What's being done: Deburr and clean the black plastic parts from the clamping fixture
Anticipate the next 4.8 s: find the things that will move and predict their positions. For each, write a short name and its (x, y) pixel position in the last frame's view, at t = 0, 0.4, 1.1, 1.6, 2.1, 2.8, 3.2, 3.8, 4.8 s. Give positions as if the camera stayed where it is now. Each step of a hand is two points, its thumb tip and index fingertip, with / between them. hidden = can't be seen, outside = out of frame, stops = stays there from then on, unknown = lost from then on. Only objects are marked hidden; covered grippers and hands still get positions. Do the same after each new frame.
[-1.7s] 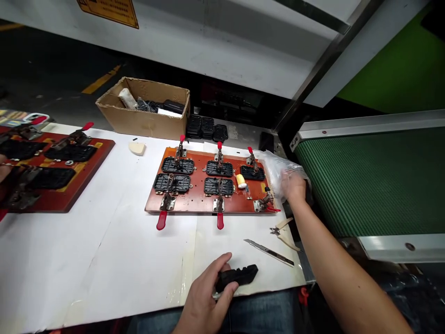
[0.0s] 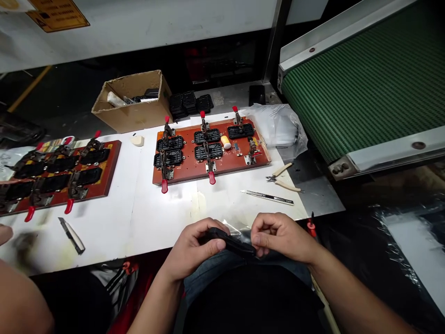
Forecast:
black plastic cover: (229, 243) (231, 248) (214, 237) (230, 275) (232, 262) (222, 232) (231, 251) (215, 229) (243, 226)
small clear plastic bag: (238, 232) (243, 243) (228, 214) (217, 226) (218, 215) (224, 206) (219, 213) (224, 226) (242, 220)
left hand: (225, 243)/(225, 240) (227, 249)/(227, 246) (208, 240)/(209, 237) (224, 261)/(239, 242) (224, 250)/(236, 227) (218, 230)/(210, 206) (223, 248)/(225, 234) (205, 226)/(197, 220) (242, 246)/(242, 227)
right hand: (249, 241)/(252, 241) (245, 240)/(241, 241) (245, 219)/(253, 222) (236, 239)/(243, 240) (245, 220)/(244, 219) (244, 219)/(242, 221) (243, 226)/(234, 221) (229, 252)/(212, 246) (258, 234)/(245, 237)

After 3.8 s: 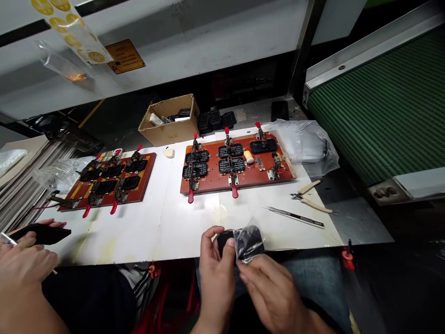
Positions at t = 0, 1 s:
black plastic cover: (240, 244) (270, 244)
small clear plastic bag: (249, 242) (269, 238)
left hand: (231, 239)/(222, 232) (270, 267)/(268, 246)
right hand: (254, 271)/(238, 262) (287, 256)/(273, 257)

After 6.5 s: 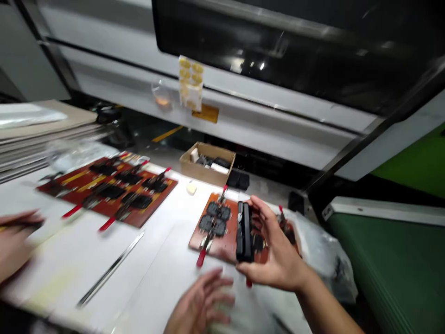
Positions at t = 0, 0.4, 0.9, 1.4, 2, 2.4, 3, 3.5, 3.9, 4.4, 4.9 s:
black plastic cover: (248, 232) outside (199, 324) outside outside outside outside outside outside outside outside
black plastic cover: (241, 231) outside (153, 321) (199, 305) stops
left hand: (212, 276)/(223, 262) outside outside/(154, 296) outside/(215, 319) outside/(262, 332) outside outside outside outside outside outside
right hand: (239, 258)/(254, 196) outside outside/(202, 300) outside outside outside/(300, 330) outside outside outside outside outside

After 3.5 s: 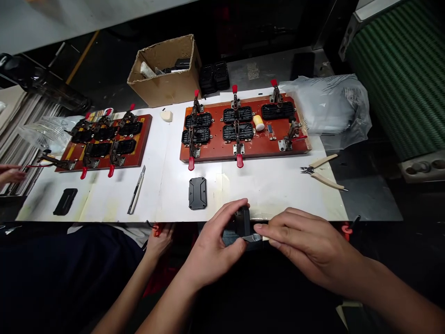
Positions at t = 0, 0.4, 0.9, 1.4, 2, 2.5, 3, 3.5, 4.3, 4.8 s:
black plastic cover: (243, 223) (245, 223) (245, 224) (256, 235) (244, 228) (256, 237) (241, 223) (252, 230) (240, 220) (253, 233)
slim utility knife: (266, 238) (268, 240) (269, 237) (280, 222) (265, 239) (284, 215) hidden hidden (262, 232) (277, 222)
left hand: (241, 239)/(250, 202) (241, 239)/(251, 203) (243, 242)/(252, 206) (257, 250)/(265, 215) (250, 245)/(251, 208) (259, 253)/(266, 216) (243, 226)/(228, 201) (258, 249)/(253, 204) (239, 236)/(245, 203) (253, 247)/(260, 214)
right hand: (278, 242)/(254, 230) (280, 243)/(258, 232) (279, 237)/(257, 223) (257, 240)/(267, 227) (269, 243)/(251, 230) (260, 226)/(267, 214) (254, 249)/(251, 223) unknown

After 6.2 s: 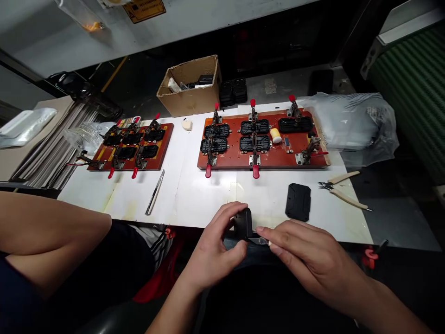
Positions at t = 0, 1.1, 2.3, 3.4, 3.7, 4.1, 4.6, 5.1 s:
black plastic cover: (298, 201) (298, 201) (298, 201) (262, 203) stops
black plastic cover: (243, 225) (267, 243) (255, 230) (238, 195) (241, 196) hidden hidden hidden
slim utility knife: (270, 243) (292, 233) (280, 245) (274, 202) (306, 193) (314, 199) stops
small yellow and white bottle: (275, 135) (275, 135) (275, 135) (275, 135) (275, 135) (275, 165) (275, 210) (275, 218)
left hand: (241, 241)/(250, 207) (269, 263)/(280, 226) (264, 247)/(264, 212) (240, 205)/(229, 184) (248, 217)/(247, 184) (269, 238)/(254, 191) (263, 225)/(261, 188) (264, 221)/(262, 188)
right hand: (276, 248)/(254, 230) (278, 230)/(284, 237) (287, 249)/(268, 232) (269, 203)/(272, 185) (306, 199)/(303, 185) (266, 130)/(269, 129) (279, 216)/(272, 204) (274, 217)/(266, 209)

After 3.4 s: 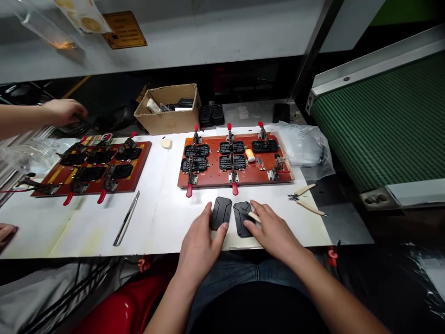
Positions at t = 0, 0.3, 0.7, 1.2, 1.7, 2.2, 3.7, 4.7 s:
black plastic cover: (244, 219) (244, 220) (244, 220) (242, 220) (242, 219) (240, 219) (242, 218) (254, 221)
black plastic cover: (221, 213) (224, 214) hidden hidden hidden hidden hidden (224, 224)
slim utility knife: (255, 217) (281, 206) (287, 211) stops
small yellow and white bottle: (250, 155) (250, 155) (252, 182) (256, 225) (256, 233) (245, 204) (251, 221) (258, 220)
left hand: (223, 224)/(212, 203) (232, 235)/(229, 202) (252, 254)/(236, 208) (246, 241)/(242, 204) (247, 237)/(243, 204) (247, 236)/(241, 203) (248, 235)/(243, 206) (236, 247)/(229, 208)
right hand: (250, 219)/(252, 201) (280, 212)/(277, 199) (243, 152)/(246, 151) (259, 231)/(252, 220) (255, 232)/(248, 225) (249, 215)/(247, 212) (253, 221)/(250, 219) (256, 227)/(251, 212)

